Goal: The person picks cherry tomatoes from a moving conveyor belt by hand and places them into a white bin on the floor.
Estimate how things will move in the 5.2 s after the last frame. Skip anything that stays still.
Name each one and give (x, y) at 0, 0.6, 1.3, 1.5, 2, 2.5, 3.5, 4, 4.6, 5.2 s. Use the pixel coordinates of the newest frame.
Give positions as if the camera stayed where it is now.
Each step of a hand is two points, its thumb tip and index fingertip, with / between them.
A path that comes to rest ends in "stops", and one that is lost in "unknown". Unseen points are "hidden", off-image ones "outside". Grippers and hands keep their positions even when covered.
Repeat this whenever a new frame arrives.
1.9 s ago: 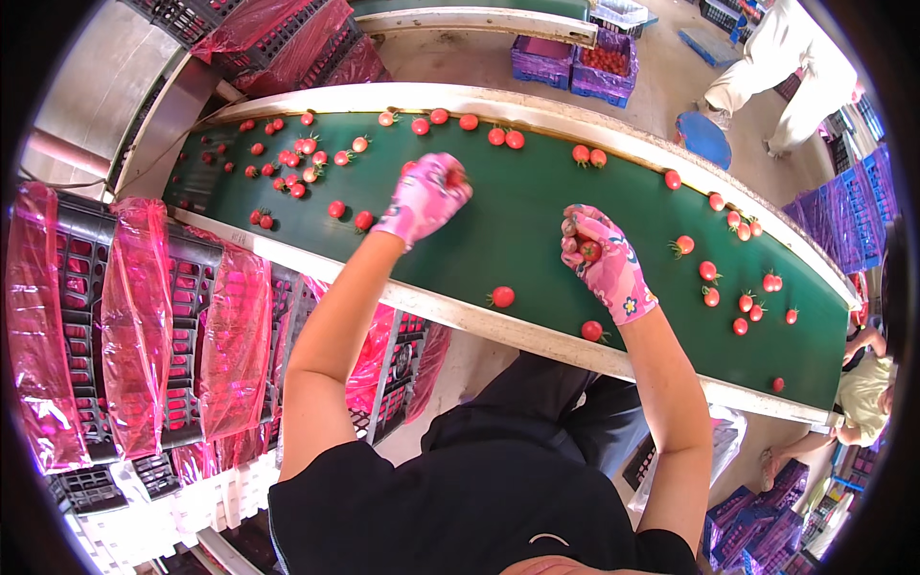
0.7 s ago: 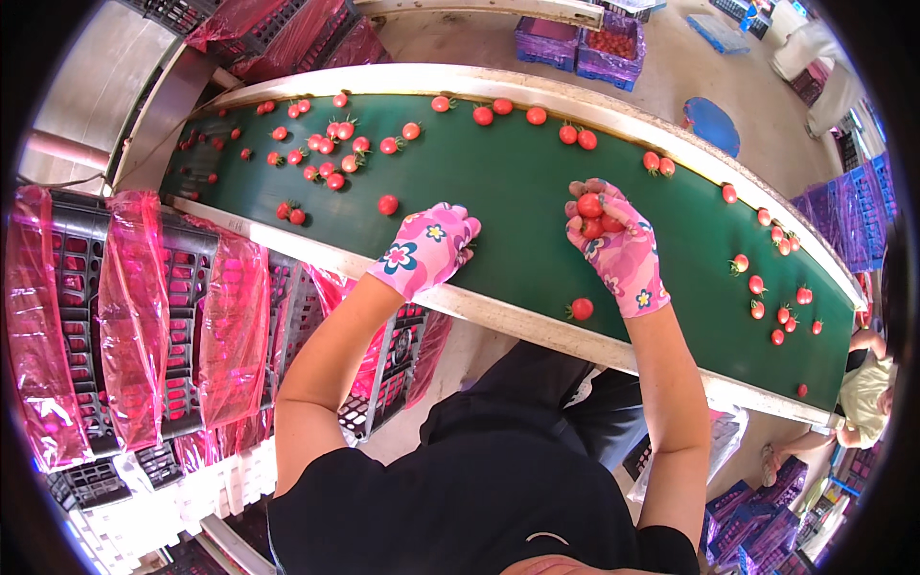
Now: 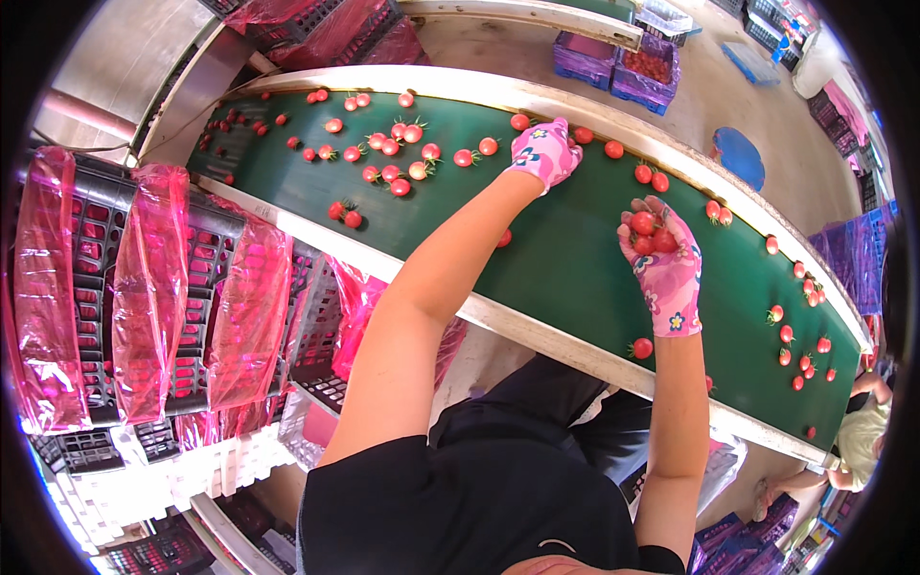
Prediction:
bunch of red cherry tomatoes: (650, 234) (658, 216) (686, 215) (675, 211) (655, 260) (710, 495) hidden hidden hidden hidden
bunch of red cherry tomatoes: hidden hidden hidden hidden hidden hidden (541, 219) (555, 187) (615, 175) (600, 184)
left hand: (584, 152)/(569, 146) (520, 126)/(504, 106) (420, 149)/(425, 140) (437, 180)/(442, 167) (656, 257)/(661, 230) (691, 528)/(726, 520) (456, 228)/(468, 218) (516, 234)/(513, 218) (512, 160)/(510, 143) (604, 180)/(595, 151)
right hand: (669, 212)/(652, 199) (700, 203)/(666, 182) (723, 212)/(692, 181) (713, 204)/(679, 176) (689, 266)/(675, 229) (713, 489)/(718, 482) (543, 238)/(539, 218) (553, 205)/(554, 183) (626, 160)/(616, 151) (615, 170)/(585, 156)

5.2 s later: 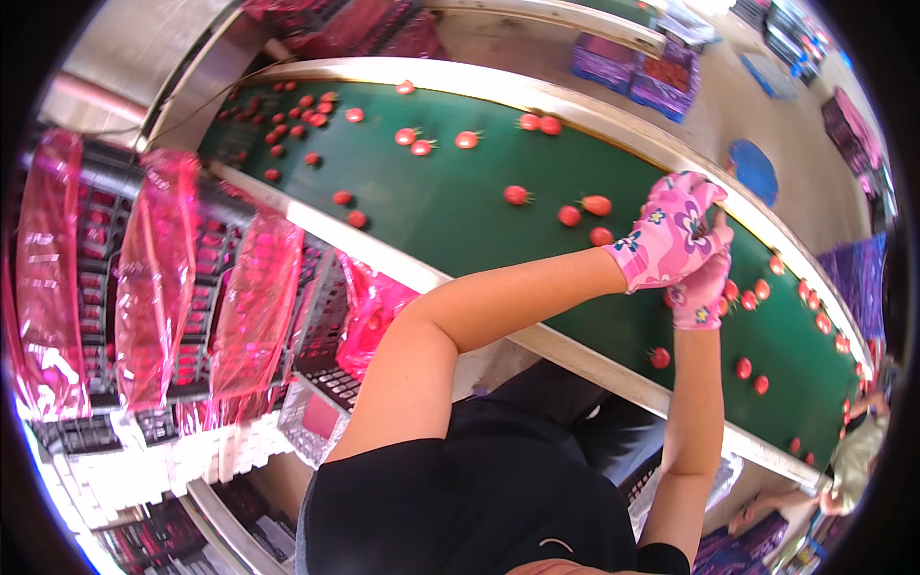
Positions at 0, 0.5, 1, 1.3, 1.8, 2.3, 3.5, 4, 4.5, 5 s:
bunch of red cherry tomatoes: (701, 227) (675, 200) (661, 193) (680, 200) (674, 199) (652, 356) (725, 410) hidden hidden hidden
red cherry tomato: (356, 218) (379, 207) (504, 229) (504, 229) (504, 229) hidden hidden hidden hidden hidden
red cherry tomato: hidden hidden hidden hidden hidden hidden hidden (371, 125) (371, 125) (427, 118)
left hand: (720, 232)/(716, 197) (391, 202)/(367, 188) (453, 146)/(450, 132) (444, 91)/(467, 94) (388, 94)/(383, 97) (682, 351)/(685, 340) (633, 443)/(659, 435) (389, 205)/(377, 171) (456, 162)/(466, 136) (455, 130)/(446, 112)
right hand: (720, 218)/(693, 192) (697, 194)/(678, 159) (682, 193)/(670, 154) (693, 195)/(680, 154) (683, 188)/(673, 160) (657, 352)/(662, 314) (729, 406)/(725, 403) (693, 447)/(702, 436) (603, 272)/(595, 249) (490, 179)/(489, 169)

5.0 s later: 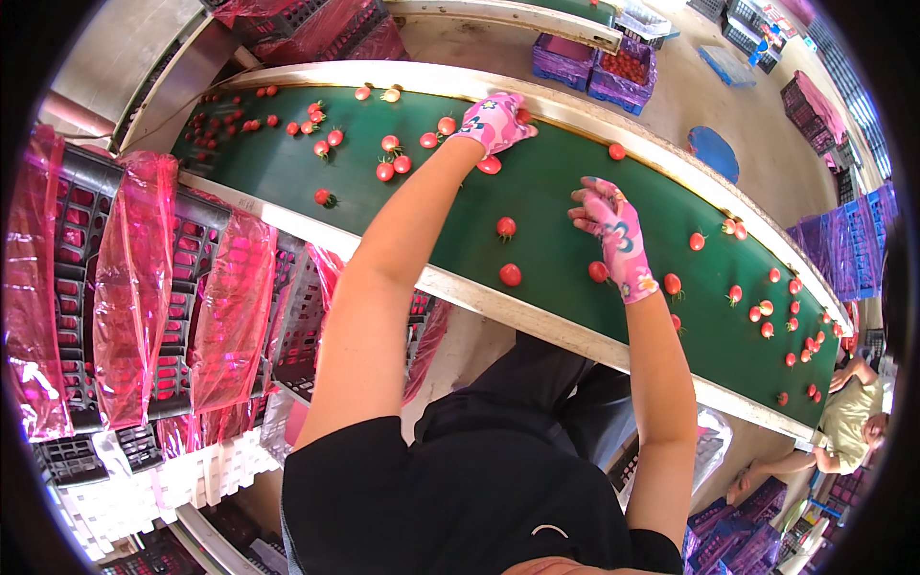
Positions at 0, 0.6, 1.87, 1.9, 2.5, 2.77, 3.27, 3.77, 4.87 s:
bunch of red cherry tomatoes: hidden (599, 196) (595, 216) (595, 217) (586, 208) (588, 204) (593, 197) (593, 195) hidden
left hand: (535, 135)/(524, 115) (429, 189)/(430, 166) (608, 191)/(598, 170) (597, 182)/(586, 159) (457, 133)/(464, 128) (618, 202)/(606, 178) (345, 129)/(343, 114) (365, 121)/(374, 116) (662, 428)/(692, 419)
right hand: (591, 192)/(582, 181) (597, 195)/(594, 181) (621, 183)/(588, 172) (618, 182)/(588, 173) (602, 177)/(572, 173) (619, 176)/(582, 164) (627, 171)/(586, 164) (611, 179)/(586, 174) (690, 405)/(691, 399)

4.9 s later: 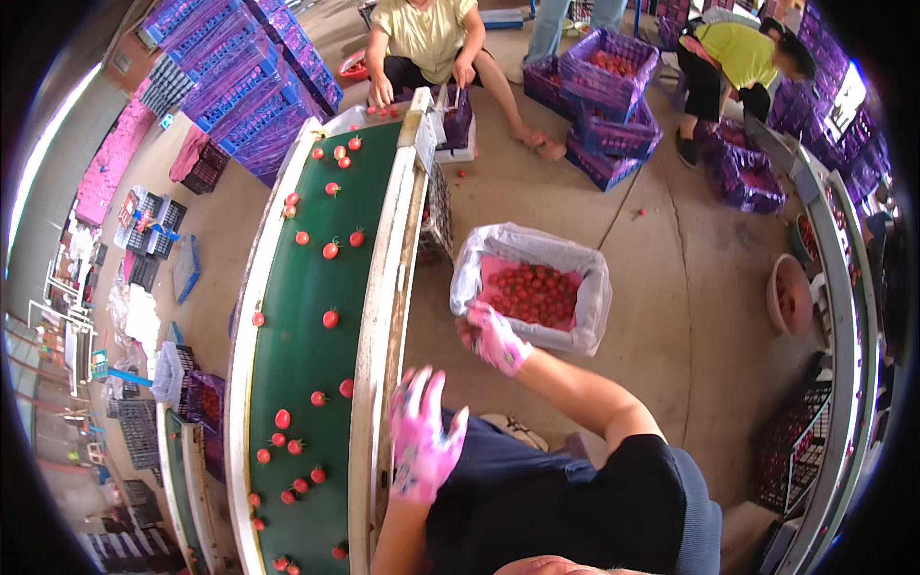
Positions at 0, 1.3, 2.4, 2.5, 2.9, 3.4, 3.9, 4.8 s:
bunch of red cherry tomatoes: hidden hidden hidden hidden outside outside outside (284, 565)
left hand: (463, 411)/(440, 376) (275, 574)/(265, 568) outside outside outside outside outside (280, 568)/(272, 565)
right hand: (468, 306)/(462, 306) (277, 539)/(273, 541) outside outside outside (270, 573)/outside outside (265, 555)/(270, 569)

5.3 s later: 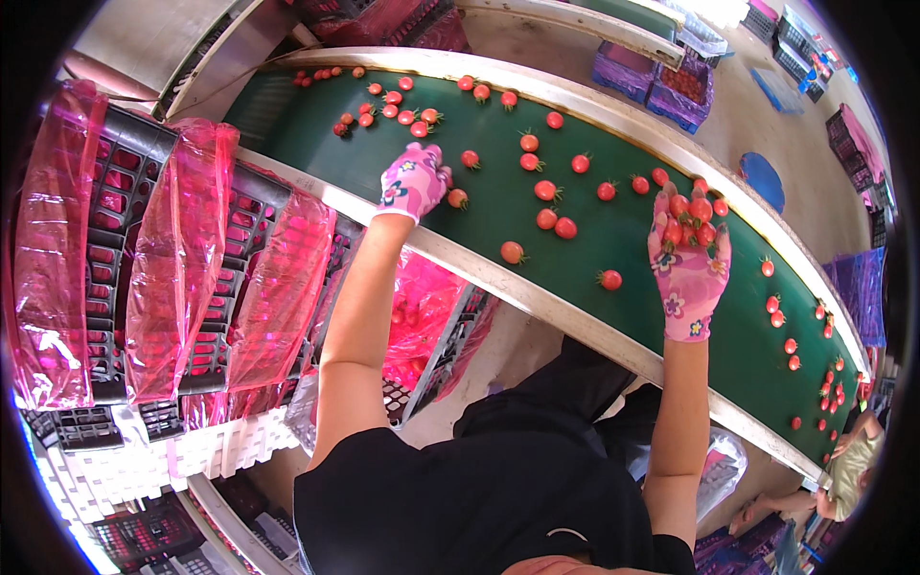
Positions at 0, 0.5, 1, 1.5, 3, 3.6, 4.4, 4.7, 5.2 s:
bunch of red cherry tomatoes: (689, 221) (671, 233) (673, 236) (666, 226) (746, 452) (667, 481) hidden hidden hidden
red cherry tomato: hidden hidden hidden hidden hidden hidden (534, 139) (552, 143) (576, 208)
left hand: (451, 172)/(442, 162) (427, 114)/(441, 116) (426, 71)/(443, 79) (494, 99)/(487, 87) (742, 468)/(765, 454) (652, 516)/(685, 524) (492, 175)/(494, 142) (547, 152)/(551, 140) (571, 218)/(590, 193)
right hand: (724, 227)/(697, 187) (711, 237)/(675, 197) (709, 235)/(675, 198) (708, 226)/(670, 191) (740, 474)/(756, 453) (670, 497)/(681, 483) (646, 275)/(654, 257) (593, 273)/(601, 265) (594, 238)/(599, 213)

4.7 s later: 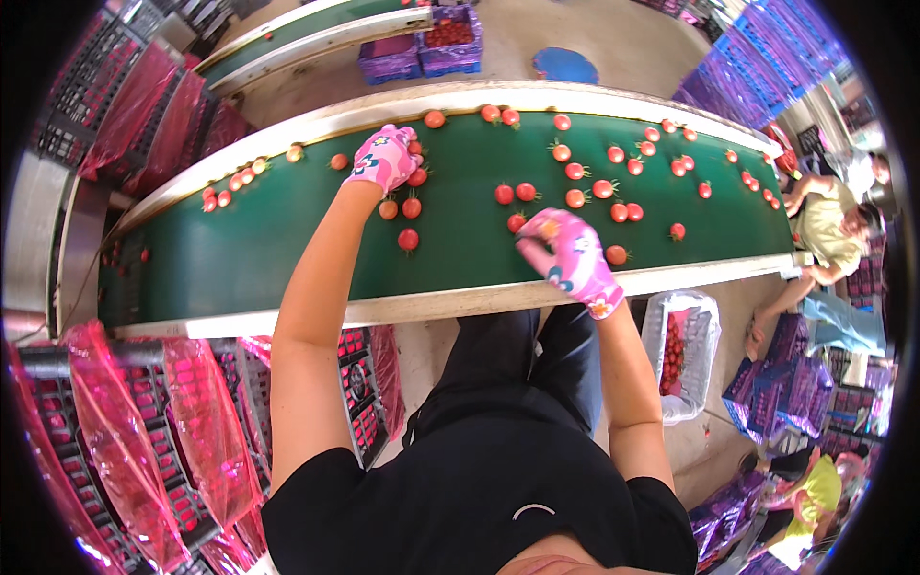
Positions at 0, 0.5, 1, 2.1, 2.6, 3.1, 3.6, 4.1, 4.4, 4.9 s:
red cherry tomato: (414, 148) (477, 195) hidden hidden hidden hidden hidden hidden hidden hidden
left hand: (414, 159)/(411, 146) (476, 207)/(481, 173) (473, 254)/(496, 210) (430, 293)/(429, 276) (329, 195)/(304, 181) (299, 205)/(288, 186) (322, 216)/(316, 193) (327, 226)/(326, 204) (347, 225)/(346, 203) (368, 257)/(372, 239)
right hand: (523, 245)/(526, 233) (511, 212)/(498, 187) (543, 224)/(545, 203) (519, 228)/(532, 218) (536, 249)/(538, 238) (507, 256)/(510, 245) (594, 314)/(605, 302) (637, 292)/(658, 289) (404, 243)/(403, 222) (421, 219)/(431, 204)

